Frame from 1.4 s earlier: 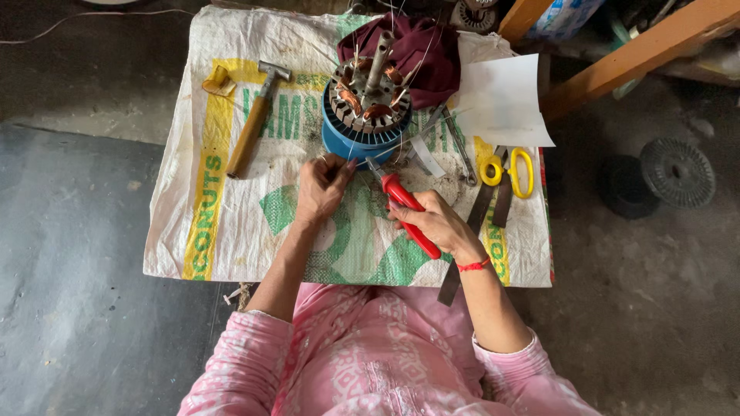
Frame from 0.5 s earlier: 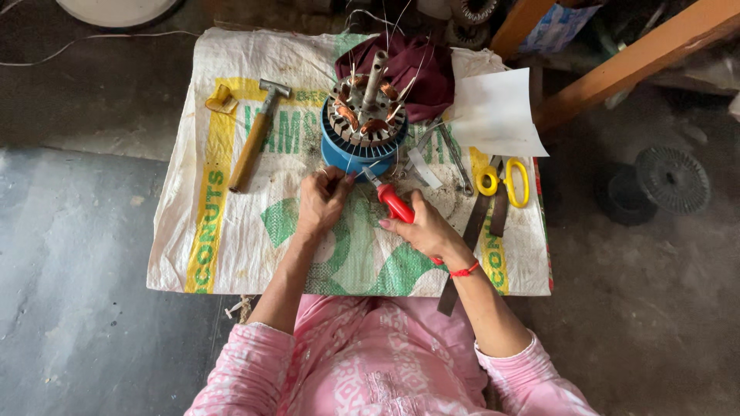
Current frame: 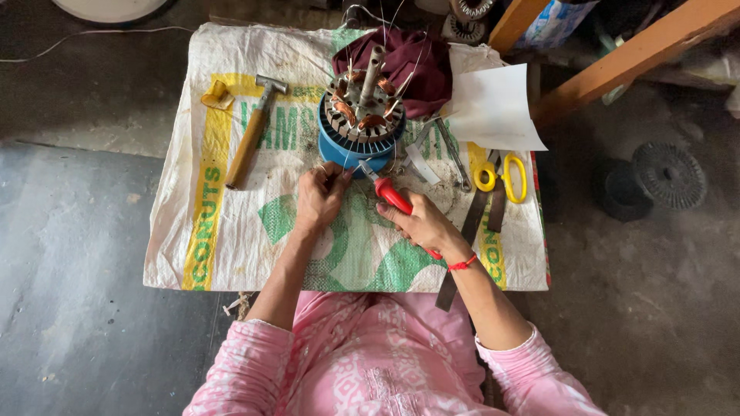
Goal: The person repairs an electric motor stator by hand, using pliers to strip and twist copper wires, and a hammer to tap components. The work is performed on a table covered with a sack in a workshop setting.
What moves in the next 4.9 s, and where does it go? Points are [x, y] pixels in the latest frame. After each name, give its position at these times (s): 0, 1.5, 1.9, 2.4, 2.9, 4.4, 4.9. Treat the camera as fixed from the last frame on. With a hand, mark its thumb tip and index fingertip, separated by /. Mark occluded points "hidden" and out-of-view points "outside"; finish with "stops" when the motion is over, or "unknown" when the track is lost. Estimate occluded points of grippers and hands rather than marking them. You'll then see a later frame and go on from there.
red-handled cutting pliers: [391, 195] [456, 172] [451, 172] [443, 164] [433, 174] [420, 149] [420, 149]
long thin white insulation sleeve: [409, 136] [427, 126] [452, 114] [461, 118] stops
left hand: [348, 173]/[341, 180] [338, 171]/[338, 175] [338, 174]/[339, 181] [338, 174]/[334, 179] [339, 176]/[340, 178] [335, 172]/[338, 169] [338, 169]/[337, 162]
right hand: [378, 211]/[389, 210] [445, 167]/[439, 154] [477, 145]/[463, 147] [470, 156]/[447, 138] [441, 154]/[421, 159] [405, 148]/[415, 131] [369, 189]/[374, 190]

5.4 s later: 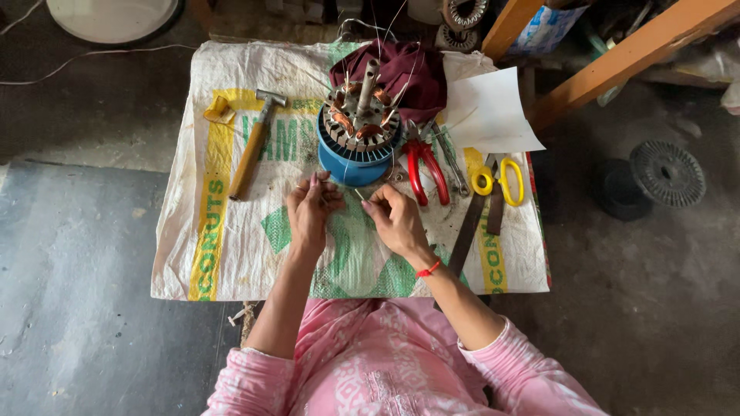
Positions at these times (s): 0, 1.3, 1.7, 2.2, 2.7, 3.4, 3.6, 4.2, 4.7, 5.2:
left hand: [317, 175]/[329, 174] [317, 213]/[316, 212] [330, 177]/[334, 176] [333, 168]/[339, 175] [332, 168]/[340, 165] [333, 167]/[342, 165] [338, 168]/[345, 167] [352, 173]/[344, 174] [349, 172]/[345, 175] [344, 174]/[341, 180]
right hand: [365, 201]/[373, 207] [368, 183]/[356, 178] [360, 184]/[364, 173] [359, 183]/[362, 173] [361, 182]/[364, 177] [362, 185]/[367, 180] [365, 184]/[368, 179] [366, 181]/[369, 179] [359, 183]/[363, 158] [352, 183]/[357, 149]

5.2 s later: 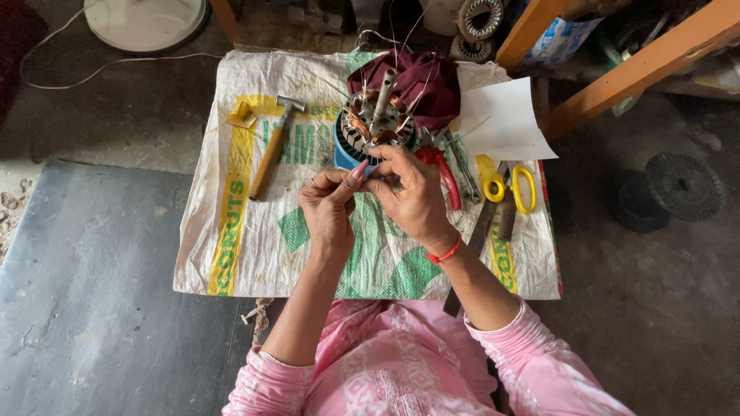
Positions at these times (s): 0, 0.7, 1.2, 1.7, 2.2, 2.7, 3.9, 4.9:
left hand: [357, 173]/[353, 179] [354, 171]/[352, 178] [359, 169]/[353, 174] [366, 167]/[362, 173] [381, 190]/[382, 179] [381, 190]/[384, 175] [376, 146]/[372, 139] [363, 172]/[344, 155]
right hand: [364, 180]/[369, 148] [373, 177]/[378, 157] [376, 183]/[379, 142] [376, 174]/[380, 137] [391, 195]/[395, 189] [389, 193]/[390, 183] [394, 174]/[400, 171] [425, 206]/[432, 177]

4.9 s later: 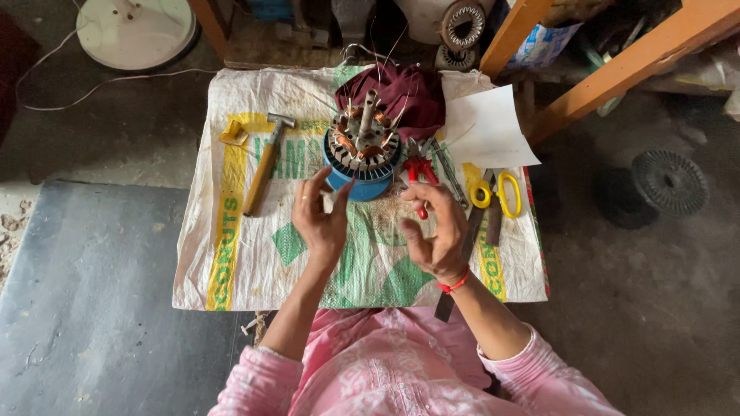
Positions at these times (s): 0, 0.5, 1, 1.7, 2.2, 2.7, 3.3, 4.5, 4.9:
short white sleeve piece: hidden [328, 203] [328, 210] [334, 235] [370, 238] hidden hidden [378, 230] [379, 230]
left hand: [350, 183]/[331, 168] [333, 210]/[324, 203] [333, 211]/[328, 208] [336, 242]/[336, 227] [368, 224]/[362, 203] [389, 217]/[379, 195] [388, 216]/[378, 195] [374, 233]/[386, 225] [374, 230]/[388, 224]
right hand: [406, 217]/[412, 189] [412, 191]/[414, 183] [409, 198]/[411, 189] [394, 177]/[399, 183] [413, 208]/[410, 218] [392, 238]/[393, 230] [391, 235]/[392, 230] [400, 215]/[409, 205] [401, 213]/[410, 202]

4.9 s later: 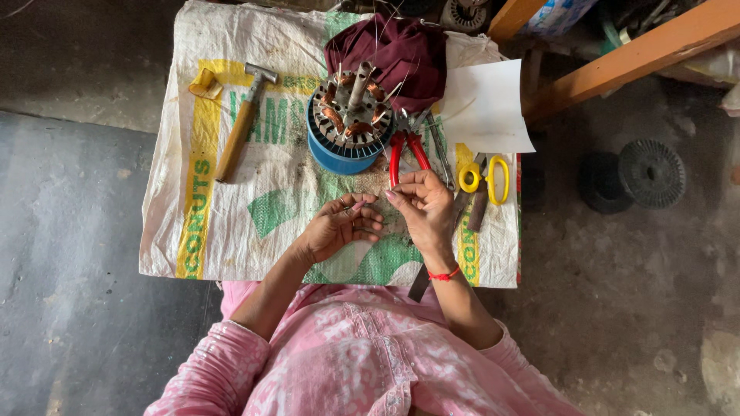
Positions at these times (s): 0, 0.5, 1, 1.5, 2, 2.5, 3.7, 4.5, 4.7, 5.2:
short white sleeve piece: [362, 205] [362, 204] [361, 204] [362, 205] [361, 206] [385, 167] [394, 161] [391, 161] [389, 149] [384, 147]
left hand: [357, 205]/[372, 199] [357, 206]/[373, 198] [357, 205]/[373, 199] [358, 206]/[373, 199] [357, 207]/[373, 200] [376, 162]/[389, 163] [388, 157]/[393, 157] [391, 181]/[398, 183] [392, 180]/[400, 182] [393, 176]/[394, 175]
right hand: [388, 193]/[400, 182] [388, 193]/[401, 183] [390, 193]/[403, 183] [390, 191]/[404, 179] [390, 184]/[405, 170] [396, 185]/[410, 166] [396, 179]/[414, 155] [399, 156]/[397, 161] [395, 143]/[393, 154] [382, 143]/[386, 148]

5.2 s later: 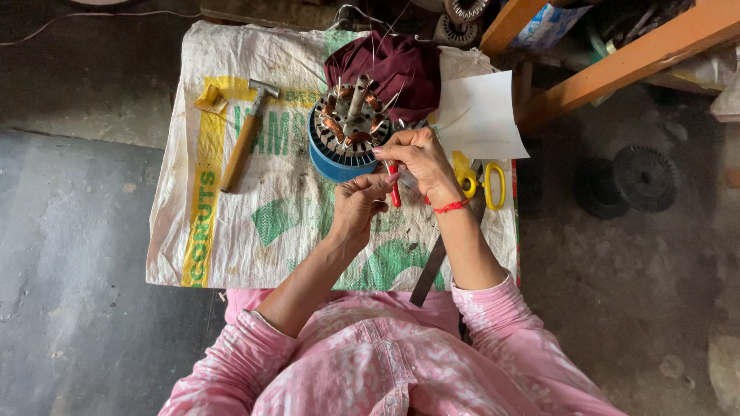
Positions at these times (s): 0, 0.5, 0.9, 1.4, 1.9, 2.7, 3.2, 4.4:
short white sleeve piece: [380, 156] [382, 153] [381, 155] [387, 153] [386, 148] hidden hidden [378, 130]
left hand: [390, 184]/[391, 183] [386, 171]/[388, 171] [386, 168]/[386, 167] [389, 163]/[391, 161] [384, 151]/[387, 152] [393, 161]/[392, 141] [385, 139]/[385, 121] [306, 153]/[282, 118]
right hand: [378, 152]/[382, 157] [379, 141]/[381, 148] [390, 146]/[393, 152] [394, 178]/[398, 185] [398, 169]/[403, 177] [403, 157]/[406, 161] [398, 142]/[402, 149] [404, 145]/[406, 138]

